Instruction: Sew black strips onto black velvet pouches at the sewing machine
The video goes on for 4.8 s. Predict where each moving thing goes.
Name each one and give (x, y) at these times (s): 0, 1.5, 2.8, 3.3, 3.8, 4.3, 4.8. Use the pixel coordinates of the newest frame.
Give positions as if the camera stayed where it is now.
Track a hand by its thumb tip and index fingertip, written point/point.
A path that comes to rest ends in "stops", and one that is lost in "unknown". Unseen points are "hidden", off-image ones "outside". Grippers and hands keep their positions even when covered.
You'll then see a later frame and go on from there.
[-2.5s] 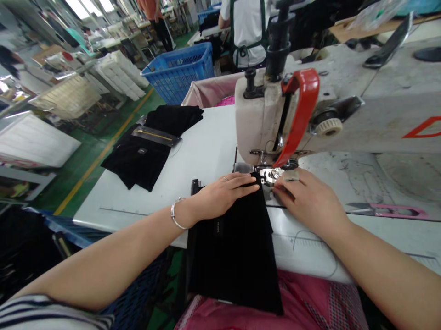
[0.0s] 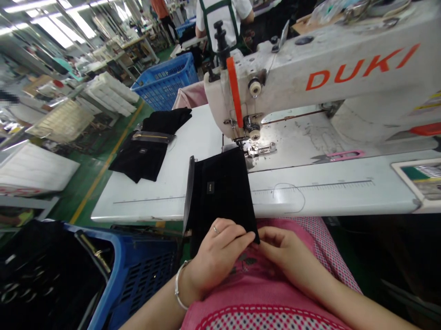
black velvet pouch with zipper strip: (220, 200) (218, 192) (213, 147) (212, 134) (212, 130) (215, 192) (220, 192)
left hand: (243, 242)/(256, 236) (239, 231)/(245, 228) (237, 174)/(244, 175) (235, 153)/(242, 157) (235, 149)/(240, 152) (238, 171)/(243, 160) (235, 171)/(245, 159)
right hand: (251, 241)/(251, 246) (264, 241)/(250, 236) (253, 178)/(246, 175) (251, 164)/(246, 158) (254, 161)/(249, 159) (262, 156)/(260, 154) (255, 168)/(249, 168)

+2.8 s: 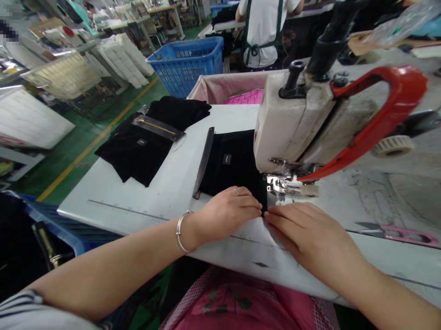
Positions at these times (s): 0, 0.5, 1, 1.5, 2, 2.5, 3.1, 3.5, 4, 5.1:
black velvet pouch with zipper strip: (231, 167) (233, 150) (234, 144) (221, 230) (227, 232) (225, 211) (223, 196) (225, 176) (231, 156) (225, 160)
left hand: (255, 216)/(264, 217) (257, 184)/(263, 189) (257, 176)/(261, 180) (256, 210)/(265, 196) (251, 208)/(269, 196) (266, 256)/(275, 231) (265, 242)/(273, 225) (261, 211)/(269, 201) (251, 194)/(259, 190) (262, 186)/(263, 186)
right hand: (275, 228)/(265, 219) (274, 204)/(268, 193) (280, 203)/(273, 197) (291, 197)/(289, 194) (280, 213)/(270, 207) unknown

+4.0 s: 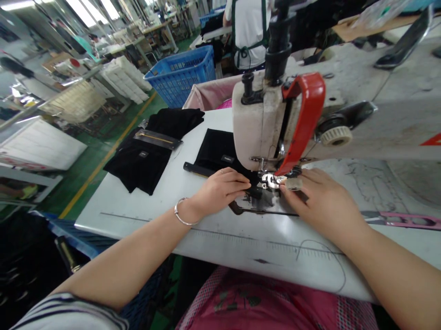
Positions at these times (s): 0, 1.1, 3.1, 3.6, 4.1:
black velvet pouch with zipper strip: (224, 158) (220, 163) (134, 228) (80, 274) (71, 266)
left hand: (247, 193)/(255, 188) (257, 184)/(259, 184) (107, 270)/(117, 247) (60, 274)/(37, 264) (161, 181)/(158, 175)
right hand: (286, 190)/(284, 188) (273, 195)/(266, 187) unknown

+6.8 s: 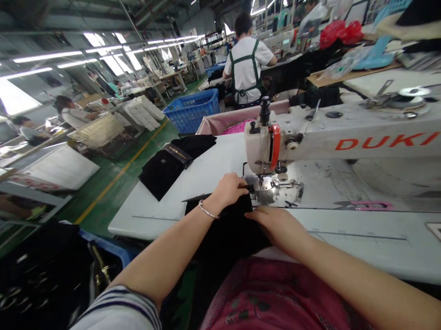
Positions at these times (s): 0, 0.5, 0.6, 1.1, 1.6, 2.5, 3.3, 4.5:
black velvet pouch with zipper strip: (227, 229) (230, 204) (230, 203) (229, 201) stops
left hand: (247, 191)/(247, 189) (259, 189)/(265, 185) (259, 190)/(266, 186) (257, 189)/(263, 185) (266, 245)/(268, 200) (246, 208)/(253, 201) (251, 217)/(260, 213) (260, 236)/(270, 233)
right hand: (260, 220)/(246, 215) (271, 211)/(260, 205) (271, 211)/(259, 205) (270, 210)/(258, 203) (303, 212)/(275, 201) (273, 230)/(267, 218) (277, 242)/(271, 232) (278, 246)/(270, 242)

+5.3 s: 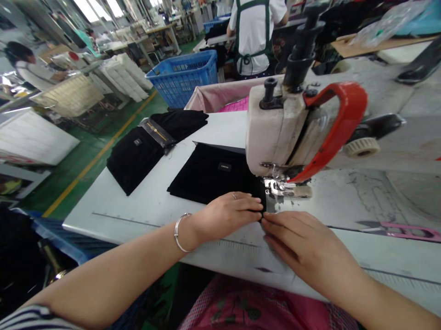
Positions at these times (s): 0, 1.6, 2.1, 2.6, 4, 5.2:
black velvet pouch with zipper strip: (217, 178) (217, 154) (209, 226) (233, 259) (232, 249) (233, 249)
left hand: (254, 220)/(262, 220) (251, 182)/(259, 182) (247, 189)/(250, 180) (240, 205)/(265, 201) (226, 304)/(253, 282) outside

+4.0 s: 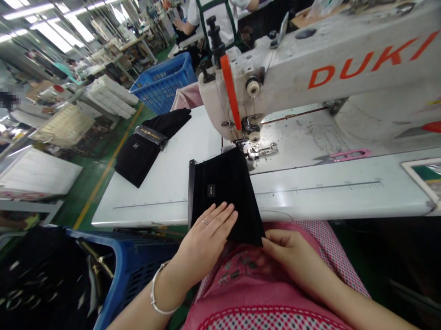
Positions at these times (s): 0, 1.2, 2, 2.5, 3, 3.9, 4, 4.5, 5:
black velvet pouch with zipper strip: (223, 200) (223, 199) (224, 199) (218, 192) (217, 173) (213, 142) (213, 140) (212, 130) hidden
left hand: (225, 235)/(242, 216) (251, 248)/(262, 238) (251, 245)/(260, 240) (249, 219)/(259, 201) (244, 215)/(252, 212) (239, 171)/(246, 169) (238, 167)/(245, 165) (234, 151)/(241, 153) unknown
right hand: (257, 238)/(256, 252) (259, 247)/(263, 253) (266, 251)/(266, 253) (268, 242)/(255, 240) (258, 213)/(249, 214) (252, 178)/(246, 176) (252, 175)/(246, 173) (254, 172)/(249, 169) (264, 164)/(262, 158)

